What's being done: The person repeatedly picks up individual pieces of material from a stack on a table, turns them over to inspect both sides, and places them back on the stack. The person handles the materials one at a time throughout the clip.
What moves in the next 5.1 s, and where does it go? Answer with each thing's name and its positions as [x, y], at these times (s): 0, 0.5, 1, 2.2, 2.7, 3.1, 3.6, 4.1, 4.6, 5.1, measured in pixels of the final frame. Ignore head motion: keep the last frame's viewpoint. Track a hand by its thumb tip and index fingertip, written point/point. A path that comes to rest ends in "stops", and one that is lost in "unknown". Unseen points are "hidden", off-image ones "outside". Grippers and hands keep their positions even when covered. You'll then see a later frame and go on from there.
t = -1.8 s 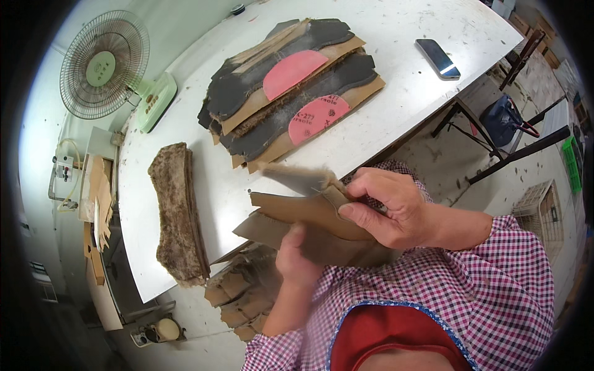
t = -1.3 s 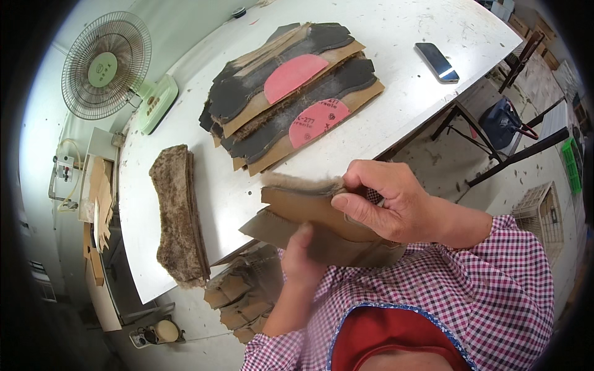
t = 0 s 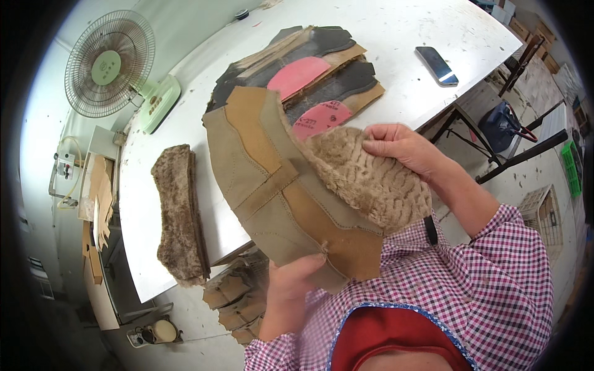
fur-lined tan leather shoe upper: [302, 190] [295, 185] [268, 194] [255, 186] [245, 175] [268, 168] [283, 163] [309, 154] [327, 153] [322, 142]
left hand: [315, 265]/[310, 216] [325, 251]/[316, 203] [302, 241]/[284, 199] [314, 225]/[286, 199] [326, 230]/[296, 203] [340, 229]/[311, 202] [353, 227]/[332, 203] [372, 226]/[354, 210] [376, 228]/[363, 214] [255, 204]/[242, 190]
right hand: [364, 147]/[354, 148] [316, 186]/[314, 189] [354, 199]/[355, 179] [349, 214]/[354, 200] [343, 213]/[349, 204] [351, 208]/[353, 199] [358, 200]/[352, 192] [365, 162]/[357, 155] [377, 112]/[368, 109] [336, 53]/[324, 72]

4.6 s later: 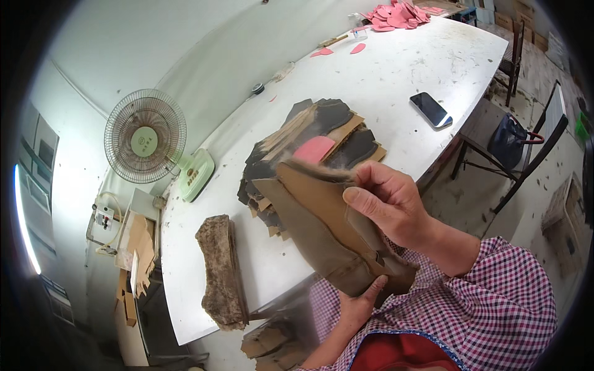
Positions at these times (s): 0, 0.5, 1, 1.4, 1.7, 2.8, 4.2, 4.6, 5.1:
fur-lined tan leather shoe upper: [329, 224] [317, 217] [333, 232] [332, 231] [329, 230] [346, 221] [349, 220] [337, 224] [350, 220]
left hand: [383, 275]/[373, 266] [284, 264]/[273, 254] [344, 258]/[334, 247] [318, 278]/[315, 263] [317, 277]/[315, 272] [292, 246]/[301, 234] [376, 224]/[371, 198] [382, 210]/[374, 185] [349, 212]/[336, 205]
right hand: [350, 197]/[347, 193] [323, 148]/[318, 165] [350, 213]/[340, 207] [340, 260]/[316, 239] [326, 263]/[300, 246] [323, 275]/[304, 261] [384, 171]/[384, 168] [377, 197]/[369, 182] [385, 188]/[382, 165]

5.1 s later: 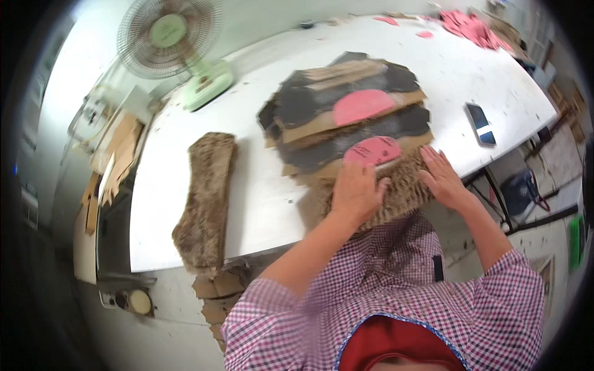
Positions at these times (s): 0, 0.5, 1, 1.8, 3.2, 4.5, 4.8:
fur-lined tan leather shoe upper: [381, 190] [221, 174] [202, 189] stops
fur-lined tan leather shoe upper: hidden hidden hidden hidden [348, 75] [368, 68] [386, 37]
stack of shoe uppers with pink heel patch: [348, 97] [348, 97] [348, 97] [361, 100] [371, 169] [364, 98] [364, 98]
small bundle of shoe uppers: hidden hidden hidden hidden [343, 63] [369, 40] [395, 7]
left hand: [381, 182]/[371, 168] [214, 163]/[216, 175] [207, 165]/[195, 159] [315, 96]/[310, 83] [280, 145]/[259, 138] [329, 54]/[333, 51] outside/[320, 4]
right hand: [421, 173]/[424, 150] [446, 155]/[433, 154] [425, 143]/[417, 138] [367, 159]/[367, 140] [406, 192]/[402, 177] [366, 205]/[364, 171] [367, 204]/[364, 169]

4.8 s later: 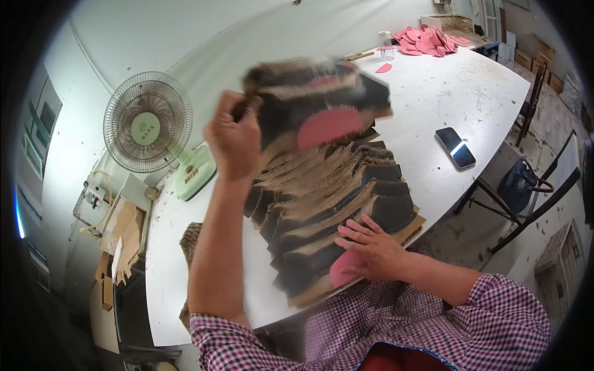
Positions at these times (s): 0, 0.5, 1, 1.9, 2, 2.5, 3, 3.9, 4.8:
fur-lined tan leather shoe upper: [320, 119] [378, 211] [354, 219] [346, 222] [347, 223] [364, 236] [396, 242] [349, 265] [333, 274]
small bundle of shoe uppers: [314, 91] [361, 156] [345, 199] [337, 195] stops
left hand: [256, 100]/[250, 108] [225, 224]/[210, 237] [291, 236]/[286, 241] [300, 254]/[284, 251] [304, 257]/[290, 254] [356, 256]/[358, 248] [340, 249]/[343, 226] [320, 303]/[329, 287] [339, 308]/[350, 286]
right hand: [349, 269]/[340, 240] [391, 242]/[382, 228] [410, 203]/[403, 197] [356, 231]/[349, 223] [358, 230]/[351, 223] [357, 236]/[366, 234] [434, 242]/[411, 232] [390, 243]/[388, 246] [379, 277]/[379, 267]

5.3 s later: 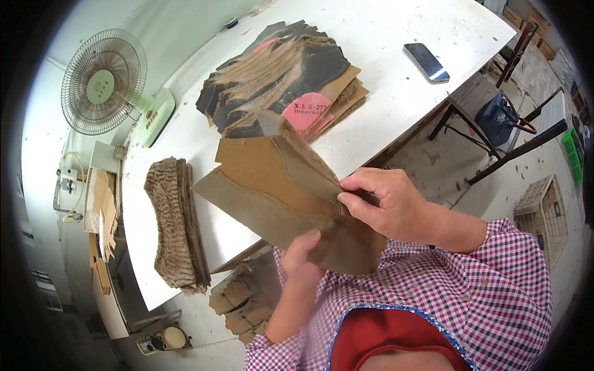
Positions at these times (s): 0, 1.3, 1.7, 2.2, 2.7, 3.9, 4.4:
fur-lined tan leather shoe upper: [297, 197] [301, 197] [297, 198] [299, 213] [305, 219] [280, 232] [285, 230]
left hand: [308, 235]/[320, 207] [315, 222]/[303, 199] [298, 243]/[292, 207] [254, 214]/[269, 189] [258, 238]/[276, 207] [247, 249]/[263, 215] [269, 241]/[283, 211]
right hand: [347, 198]/[346, 188] [340, 178]/[343, 178] [342, 183]/[345, 181] [346, 219]/[345, 209] [332, 148]/[314, 146] [323, 230]/[323, 219] [321, 219]/[321, 209]

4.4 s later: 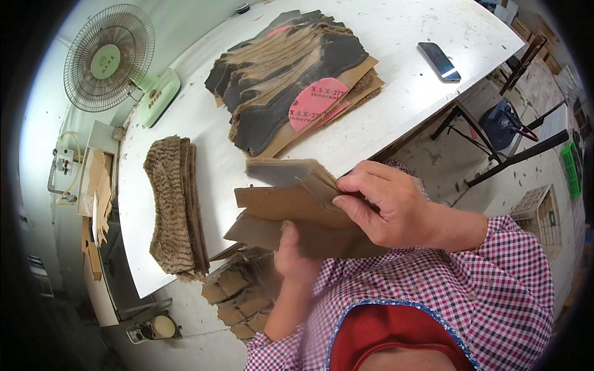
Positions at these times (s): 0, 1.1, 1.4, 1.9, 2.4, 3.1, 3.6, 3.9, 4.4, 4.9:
fur-lined tan leather shoe upper: [302, 211] [315, 197] [320, 161] [302, 188] [301, 176] [279, 190] [281, 187] [278, 184] [264, 183] [255, 173]
left hand: [281, 224]/[297, 194] [310, 247]/[317, 199] [362, 257]/[361, 223] [334, 248]/[329, 202] [333, 250]/[323, 195] [309, 232]/[290, 190] [311, 246]/[301, 201] [319, 245]/[307, 205] [327, 222]/[301, 194] [337, 226]/[317, 200]
right hand: [343, 201]/[344, 189] [353, 167]/[370, 181] [347, 83]/[328, 100] [351, 173]/[331, 193] [340, 142]/[335, 143] [362, 187]/[363, 172] [363, 215]/[365, 198] [365, 215]/[369, 204] [354, 204]/[360, 193] [350, 209]/[354, 197]

